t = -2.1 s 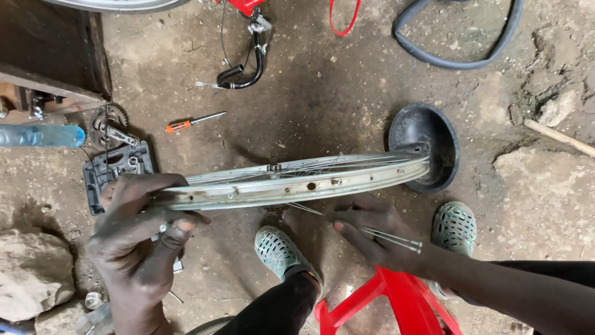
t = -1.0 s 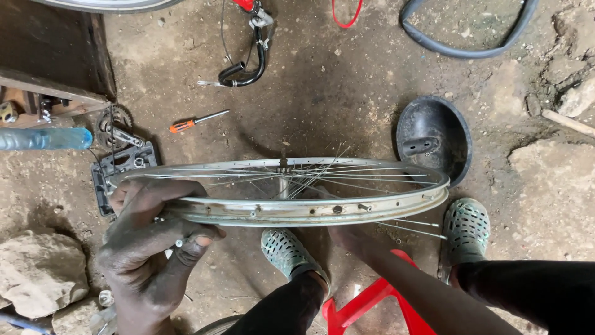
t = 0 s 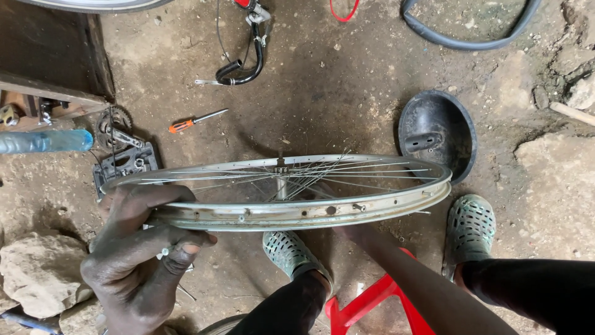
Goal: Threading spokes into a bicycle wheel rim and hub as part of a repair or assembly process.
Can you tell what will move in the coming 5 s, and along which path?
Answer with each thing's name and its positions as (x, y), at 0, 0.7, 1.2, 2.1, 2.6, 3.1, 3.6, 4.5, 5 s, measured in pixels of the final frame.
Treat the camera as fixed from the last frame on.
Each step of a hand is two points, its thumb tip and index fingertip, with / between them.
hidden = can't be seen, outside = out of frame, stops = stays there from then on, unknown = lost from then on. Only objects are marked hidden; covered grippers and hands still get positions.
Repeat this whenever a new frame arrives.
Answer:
silver bicycle wheel with loose spokes: (282, 191) (283, 191) (285, 190) (288, 189) (290, 190) (290, 191) (285, 191) (294, 190) (293, 184)
left hand: (196, 241)/(200, 239) (198, 243)/(209, 238) (198, 242)/(214, 234) (204, 235)/(218, 236) (210, 237)/(226, 235) (213, 240)/(221, 229) (204, 242)/(215, 232) (231, 241)/(231, 237) (226, 233)/(225, 237)
right hand: (360, 189)/(351, 192) (348, 199)/(347, 199) (327, 198)/(333, 196) (316, 206)/(321, 216) (323, 208)/(322, 207) (328, 207)/(321, 193) (334, 198)/(323, 190) (330, 198)/(313, 197) (321, 189)/(316, 179)

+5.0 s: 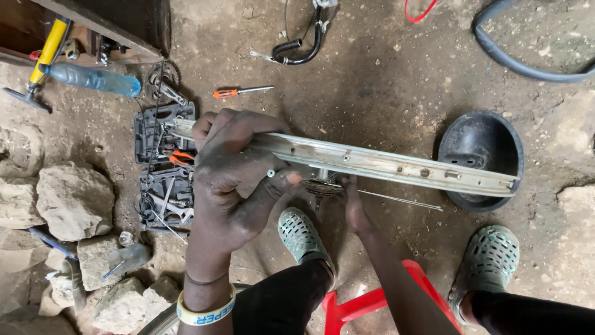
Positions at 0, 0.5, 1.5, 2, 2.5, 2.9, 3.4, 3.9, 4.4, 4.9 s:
silver bicycle wheel with loose spokes: (335, 162) (335, 149) (349, 135) (361, 123) (418, 149) (414, 168) (425, 162) (435, 163) (466, 179) (472, 183)
left hand: (301, 172)/(291, 180) (305, 167)/(300, 172) unknown
right hand: (352, 178)/(346, 169) (355, 180)/(359, 170) (393, 172)/(386, 184) (436, 173)/(430, 181) (450, 194)/(444, 197) (441, 211)/(436, 220) (497, 217)/(485, 222) (453, 225)/(446, 209) (315, 276)/(339, 255) (329, 256)/(355, 249)

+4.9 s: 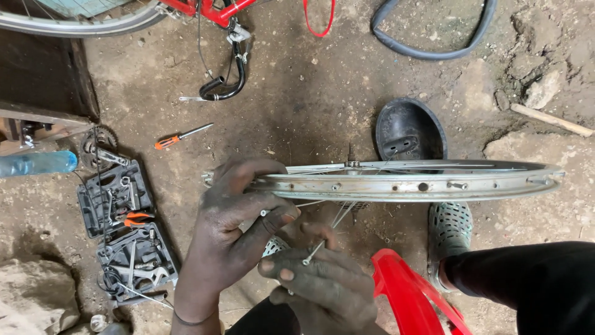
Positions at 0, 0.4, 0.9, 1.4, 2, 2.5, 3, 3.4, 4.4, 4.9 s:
silver bicycle wheel with loose spokes: (367, 182) (357, 187) (360, 188) (373, 185) (372, 192) (367, 195) (368, 191) stops
left hand: (290, 208)/(291, 211) (289, 210)/(291, 213) (297, 216)/(301, 216) (286, 226)/(290, 219) (272, 227)/(276, 224) (263, 224)/(264, 221) (259, 220)/(265, 219) (253, 217)/(260, 217) (258, 218)/(265, 218) (262, 217)/(270, 215)
right hand: (265, 287)/(282, 274) (269, 293)/(255, 294) (283, 328)/(265, 292) (373, 220)/(374, 214) (381, 200)/(380, 192) (387, 192)/(384, 186) (392, 193)/(388, 186) (399, 194)/(394, 185) (418, 187)/(410, 175) (441, 213)/(424, 193)

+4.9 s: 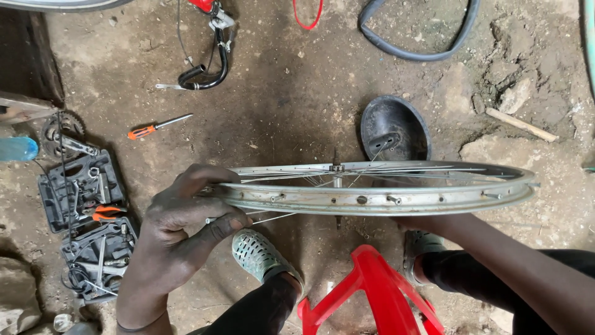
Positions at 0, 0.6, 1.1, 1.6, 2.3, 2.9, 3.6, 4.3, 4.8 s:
silver bicycle wheel with loose spokes: (351, 189) (347, 179) (349, 149) (337, 139) (338, 155) (335, 152) (350, 171) stops
left hand: (241, 218)/(249, 216) (238, 216)/(247, 215) (246, 202)/(252, 203) (265, 164)/(263, 172) (320, 212)/(330, 169) (320, 200)/(316, 199) (311, 219)/(313, 210) (296, 210)/(290, 212) (292, 210)/(289, 213)
right hand: (418, 213)/(403, 193) (426, 273)/(443, 212) (374, 229)/(371, 218) (363, 195)/(353, 198) (311, 210)/(308, 208) (361, 181)/(370, 171) (390, 187)/(352, 171) (379, 183)/(362, 181) (394, 180)/(383, 158)

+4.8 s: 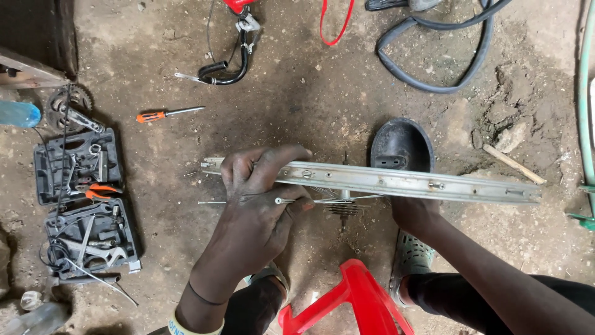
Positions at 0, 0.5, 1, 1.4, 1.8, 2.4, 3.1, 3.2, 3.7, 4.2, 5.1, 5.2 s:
silver bicycle wheel with loose spokes: (358, 182) (350, 169) (344, 165) (309, 172) (298, 178) (299, 186) (294, 177) (291, 175) (277, 168) (264, 166) (280, 162) (281, 161)
left hand: (314, 201)/(309, 204) (285, 178)/(285, 175) (276, 172)/(270, 173) (272, 178)/(247, 192) (281, 185)/(252, 200) (289, 192)/(287, 191) (260, 186)/(237, 202) (255, 187)/(234, 201) (251, 184)/(221, 207) (275, 179)/(247, 198) (289, 189)/(274, 197) (289, 188)/(263, 197)
right hand: (394, 196)/(386, 173) (401, 198)/(418, 201) (407, 191)/(421, 196) (373, 204)/(379, 184) (333, 208)/(336, 204) (324, 209)/(320, 191) (369, 200)/(373, 195) (381, 196)/(377, 180) (386, 205)/(378, 202) (344, 211)/(342, 214) (285, 188)/(267, 177) (287, 193)/(275, 193)

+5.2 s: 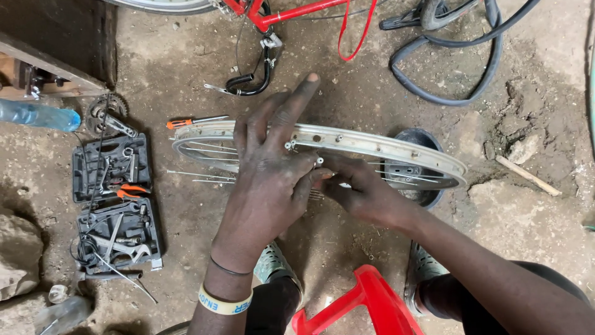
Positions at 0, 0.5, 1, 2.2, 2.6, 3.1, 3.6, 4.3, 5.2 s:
silver bicycle wheel with loose spokes: (318, 154) (324, 151) (318, 153) (328, 150) (331, 152) (329, 150) (323, 148) (325, 160) (322, 169)
left hand: (326, 175)/(305, 181) (343, 167)/(331, 159) (262, 158)/(280, 160) (219, 157)/(206, 114) (195, 142)/(199, 123) (201, 141)/(190, 141) (213, 153)/(176, 139) (213, 161)/(198, 124) (199, 144)/(172, 140)
right hand: (320, 184)/(309, 183) (332, 172)/(318, 176) (370, 162)/(344, 173) (382, 174)/(370, 193) (380, 175)/(366, 192) (387, 167)/(374, 185) (380, 163)/(369, 182) (368, 183)/(360, 201) (365, 204)/(356, 222)

